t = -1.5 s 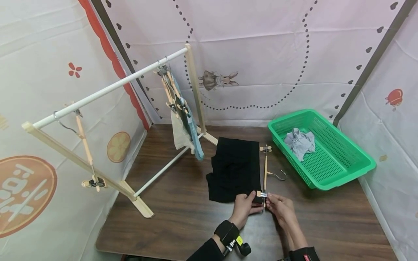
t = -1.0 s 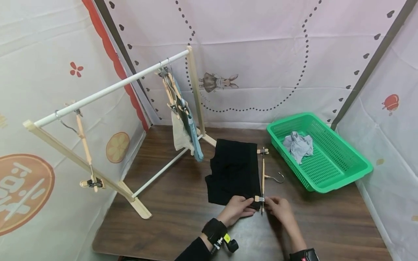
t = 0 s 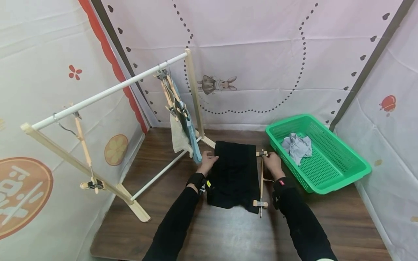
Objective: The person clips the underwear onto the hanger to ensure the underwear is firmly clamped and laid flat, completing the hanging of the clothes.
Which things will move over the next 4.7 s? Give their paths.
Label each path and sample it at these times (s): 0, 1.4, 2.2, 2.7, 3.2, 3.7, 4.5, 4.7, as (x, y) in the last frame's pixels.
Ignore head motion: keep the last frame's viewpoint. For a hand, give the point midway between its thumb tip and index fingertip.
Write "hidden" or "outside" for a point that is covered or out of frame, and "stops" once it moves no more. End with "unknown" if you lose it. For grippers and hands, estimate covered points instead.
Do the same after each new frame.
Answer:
black underwear: (234, 175) (241, 186) (240, 181) stops
left hand: (208, 152) (238, 153) (239, 135) (241, 135) (244, 134) (246, 135) stops
right hand: (256, 156) (248, 145) (254, 144) stops

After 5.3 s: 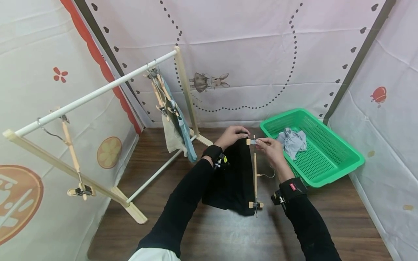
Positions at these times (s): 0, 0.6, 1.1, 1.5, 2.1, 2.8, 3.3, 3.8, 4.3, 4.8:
wooden clip hanger: (255, 175) (257, 174) (257, 173) (258, 174) (258, 175) (257, 175) (260, 181) (260, 183) (260, 183) (259, 179)
left hand: (240, 134) (238, 134) (238, 134) (239, 134) (242, 135) (238, 133) (196, 165) (104, 194) (93, 186) (95, 189)
right hand: (249, 139) (247, 138) (248, 138) (249, 139) (250, 139) (248, 139) (254, 150) (257, 180) (253, 193) (248, 191)

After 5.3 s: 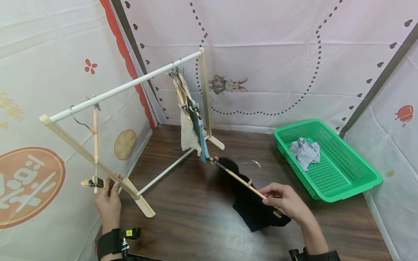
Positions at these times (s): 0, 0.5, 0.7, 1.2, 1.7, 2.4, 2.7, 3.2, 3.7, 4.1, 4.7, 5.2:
black underwear: (251, 201) (211, 202) (194, 179) (183, 140) (179, 124) (184, 131) (175, 125) (183, 132) stops
wooden clip hanger: (247, 185) (207, 180) (189, 159) (171, 109) (165, 86) (166, 98) (166, 100) (164, 102) stops
left hand: (111, 177) (110, 175) (110, 176) (111, 174) (109, 175) (109, 175) (110, 175) (109, 176) (129, 186) (178, 185) (232, 173) (273, 157)
right hand: (251, 195) (212, 188) (194, 169) (175, 122) (166, 97) (166, 102) (180, 112) (248, 170) (273, 189) (279, 189) (327, 201) (327, 190)

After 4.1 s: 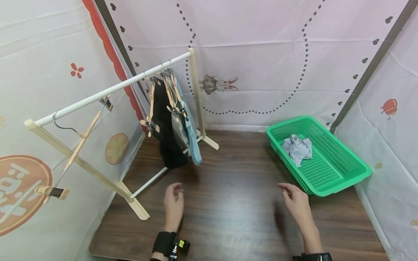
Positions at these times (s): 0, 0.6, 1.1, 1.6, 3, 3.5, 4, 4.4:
light grey underwear: (298, 149) (298, 149) (298, 149) (298, 149) hidden (305, 150) (272, 160) (245, 175)
left hand: (172, 187) (226, 172) (266, 155) (286, 149) unknown
right hand: (272, 186) (319, 195) (319, 185) stops

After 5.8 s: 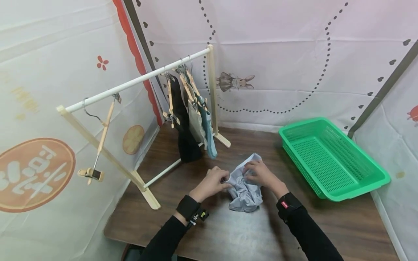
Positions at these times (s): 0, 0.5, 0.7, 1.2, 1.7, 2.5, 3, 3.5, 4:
light grey underwear: (246, 186) (242, 190) (241, 191) (237, 184) (236, 158) (237, 177) (241, 172) (241, 168) (235, 153)
left hand: (220, 184) (219, 174) (224, 174) (206, 162) (188, 135) (216, 186) (239, 181) (233, 137) (211, 130)
right hand: (235, 172) (228, 177) (229, 178) (246, 170) (271, 149) (262, 168) (248, 191) (249, 171) (251, 140)

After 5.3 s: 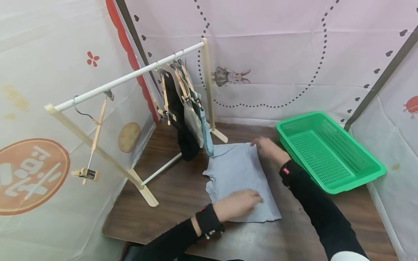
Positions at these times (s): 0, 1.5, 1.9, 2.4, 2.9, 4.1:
left hand: (248, 205) (117, 172) (108, 157) (108, 158) (106, 158) (105, 159)
right hand: (246, 147) (213, 175) (180, 183) (131, 160) (98, 131) (83, 137)

